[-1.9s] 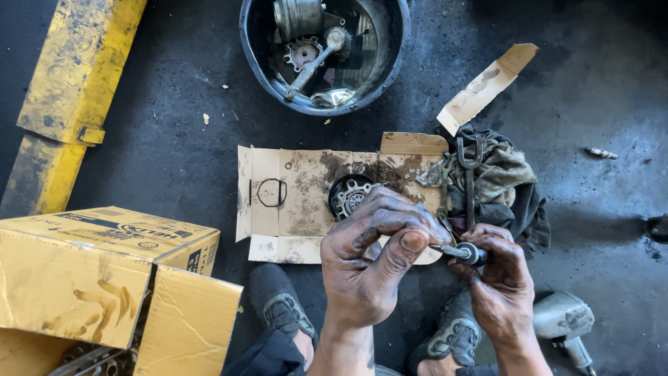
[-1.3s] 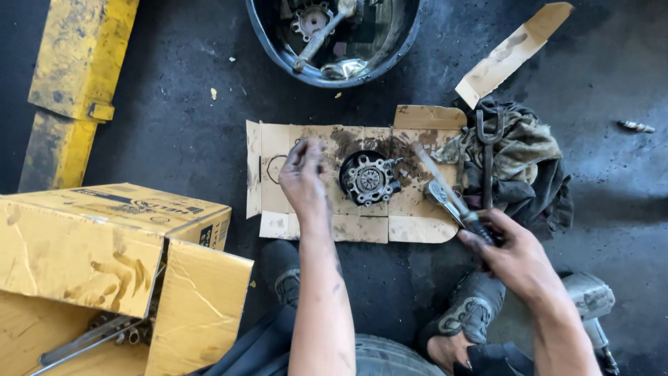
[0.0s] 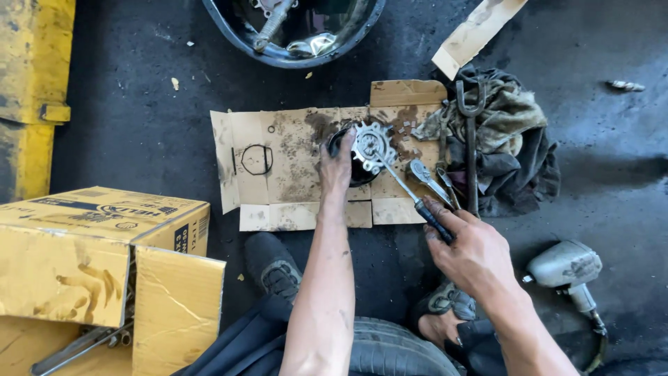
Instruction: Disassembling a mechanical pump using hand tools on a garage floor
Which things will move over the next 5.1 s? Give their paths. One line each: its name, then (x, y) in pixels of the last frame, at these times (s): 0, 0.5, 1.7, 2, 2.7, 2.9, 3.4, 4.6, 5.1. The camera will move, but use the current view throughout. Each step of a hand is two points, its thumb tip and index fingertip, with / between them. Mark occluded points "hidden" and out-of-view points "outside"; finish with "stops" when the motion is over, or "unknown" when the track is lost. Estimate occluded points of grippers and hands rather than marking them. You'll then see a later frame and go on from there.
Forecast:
metal pump with black pulley: (362, 153) (373, 145) (381, 126) (382, 122) (376, 131) stops
black-handled screwdriver: (416, 201) (421, 175) (423, 154) (421, 158) (414, 156) (409, 160) (402, 159) (419, 151) (421, 152)
left hand: (356, 131)/(334, 140) (376, 131)/(341, 138) (398, 169)/(356, 116) (403, 157)/(349, 108) (396, 159)/(354, 120) (397, 154)/(351, 121) (398, 142)/(350, 115) (392, 153)/(354, 120) (391, 155)/(355, 121)
right hand: (429, 236)/(427, 208) (436, 210)/(430, 182) (435, 179)/(430, 159) (434, 186)/(428, 165) (426, 180)/(424, 166) (422, 181)/(421, 177) (411, 183)/(409, 167) (434, 177)/(426, 155) (431, 175)/(428, 158)

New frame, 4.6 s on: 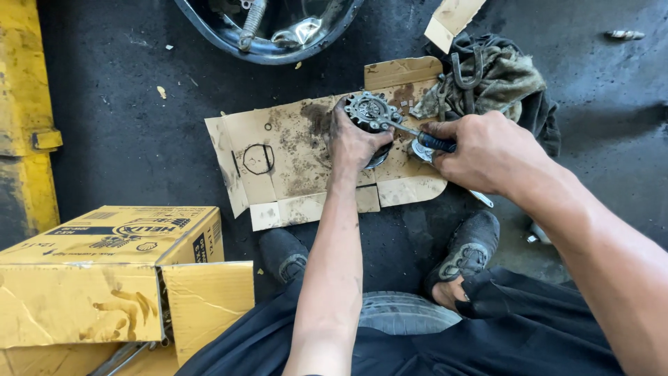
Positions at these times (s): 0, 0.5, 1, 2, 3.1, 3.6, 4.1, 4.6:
metal pump with black pulley: (368, 122) (369, 123) (370, 124) (368, 124) (366, 122) (360, 125) (371, 125) (405, 79)
black-handled screwdriver: (421, 136) (422, 137) (415, 143) (425, 133) (419, 130) (424, 127) (516, 96) (516, 96)
left hand: (391, 133)/(348, 100) (391, 135)/(349, 101) (391, 135)/(349, 101) (387, 139)/(348, 97) (388, 136)/(346, 93) (378, 131)/(339, 98) (383, 120)/(340, 104) (396, 64)/(368, 52)
right hand: (439, 163)/(428, 138) (436, 161)/(430, 141) (428, 165)/(428, 159) (448, 156)/(437, 130) (449, 154)/(430, 132) (452, 153)/(442, 129) (505, 129)/(519, 84) (517, 30)/(490, 16)

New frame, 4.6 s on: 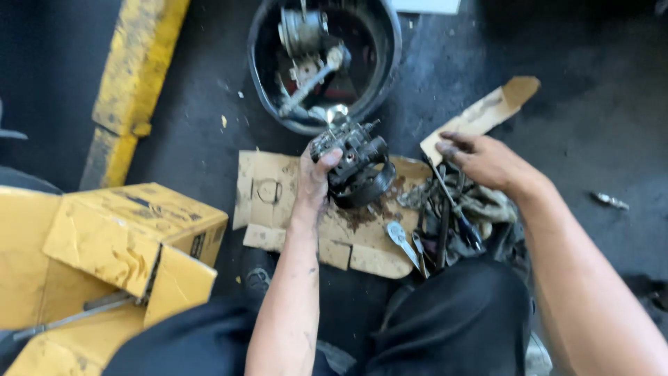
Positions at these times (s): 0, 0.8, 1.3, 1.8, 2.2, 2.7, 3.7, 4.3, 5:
metal pump with black pulley: (353, 162) (287, 95) (135, 84) (214, 100) (334, 106) (299, 62) (255, 56) (268, 44) (282, 56)
left hand: (341, 150)/(336, 136) (313, 96)/(324, 98) (274, 95)/(303, 90) (292, 99)/(310, 91) (306, 109)/(324, 104) (306, 91)/(313, 41) (303, 131)/(275, 38) (361, 142)/(301, 53) (353, 128)/(313, 106)
right hand: (443, 154)/(439, 139) (320, 138)/(363, 101) (281, 175)/(335, 74) (315, 146)/(353, 82) (383, 107)/(395, 74) (357, 117)/(381, 77) (385, 95)/(372, 89) (379, 109)/(378, 75) (369, 139)/(355, 99)

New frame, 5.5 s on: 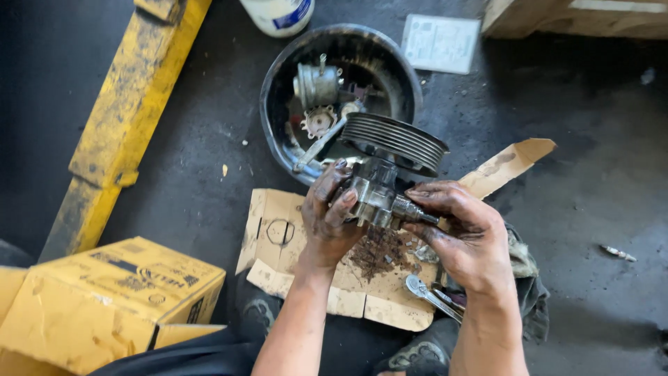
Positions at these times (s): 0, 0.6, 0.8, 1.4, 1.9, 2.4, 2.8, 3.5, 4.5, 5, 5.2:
metal pump with black pulley: (387, 172) (365, 170) (360, 182) (346, 254) (348, 256) (337, 279) stops
yellow cardboard box: (110, 310) (110, 310) (110, 310) (110, 310) (110, 310) (110, 310) (110, 310) (107, 354) (166, 308) (154, 311) (159, 311)
silver open-ended wrench: hidden hidden hidden hidden hidden hidden hidden hidden hidden (157, 285) (142, 303)
left hand: (371, 193)/(358, 192) (350, 199)/(374, 203) (339, 206)/(363, 200) (327, 274)/(339, 224) (335, 271)/(337, 226) unknown
right hand: (412, 237)/(415, 205) (390, 228)/(405, 204) (390, 231)/(403, 207) (387, 256)/(379, 245) (386, 255)/(380, 238) (417, 258)/(410, 245) (393, 276)/(385, 262) outside (203, 301)/(184, 242) (202, 302)/(170, 243) (203, 299)/(177, 243)

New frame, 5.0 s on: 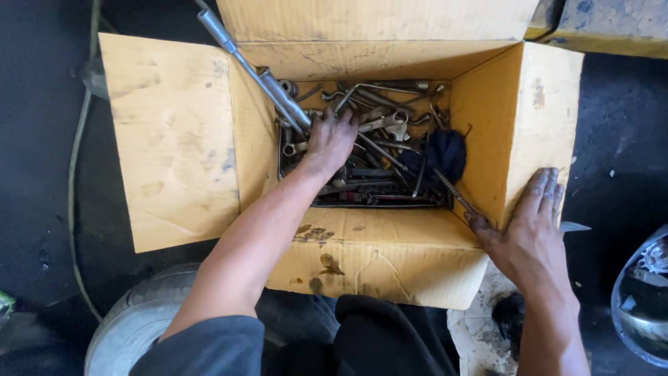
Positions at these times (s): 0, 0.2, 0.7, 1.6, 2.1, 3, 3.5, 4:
long combination wrench: hidden hidden (354, 177) (354, 177) (348, 169) (338, 181) (326, 174) (412, 150)
yellow cardboard box: (365, 146) (365, 150) (365, 153) (368, 150) (363, 143) (349, 152) (285, 126) (285, 126)
silver open-ended wrench: (367, 126) (356, 126) (374, 112) (320, 122) stops
left hand: (346, 129)/(353, 114) (380, 143)/(392, 131) (373, 109)/(373, 106) (304, 115)/(307, 108) (303, 193)/(310, 186) (319, 199)/(304, 186) (298, 183)/(286, 182) (313, 181)/(332, 164)
right hand: (475, 220)/(548, 173) (473, 218)/(541, 174) (473, 216)/(537, 168) (475, 213)/(538, 169) (472, 211)/(535, 166) (455, 220)/(513, 175) (565, 266)/(556, 243) (554, 368)/(548, 351)

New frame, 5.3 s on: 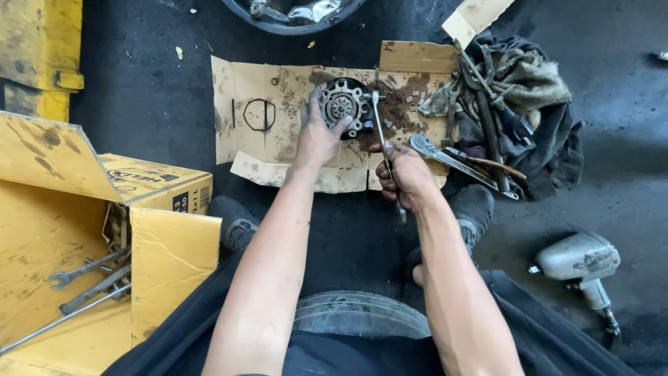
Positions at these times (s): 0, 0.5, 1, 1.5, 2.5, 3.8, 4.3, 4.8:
metal pump with black pulley: (343, 107) (341, 109) (335, 121) (341, 118) (346, 112) (345, 118) (349, 121) (347, 114)
forked steel separator tool: (487, 125) (487, 125) (487, 125) hidden hidden (484, 125) (506, 72) (421, 52)
long combination wrench: (387, 157) (384, 151) (397, 116) (391, 102) (382, 79) (377, 58) stops
left hand: (351, 118)/(324, 84) (347, 119)/(317, 88) (349, 123)/(304, 106) (370, 123)/(311, 102) (371, 130)/(328, 84) (364, 118)/(323, 91) (370, 133)/(336, 92) (371, 133)/(337, 98)
right hand: (390, 142)/(375, 147) (385, 140)/(379, 145) (393, 118)/(394, 121) (394, 116)/(395, 115) (389, 86)/(382, 88) (488, 165)/(503, 163) (496, 152)/(499, 145) (434, 119)/(445, 121)

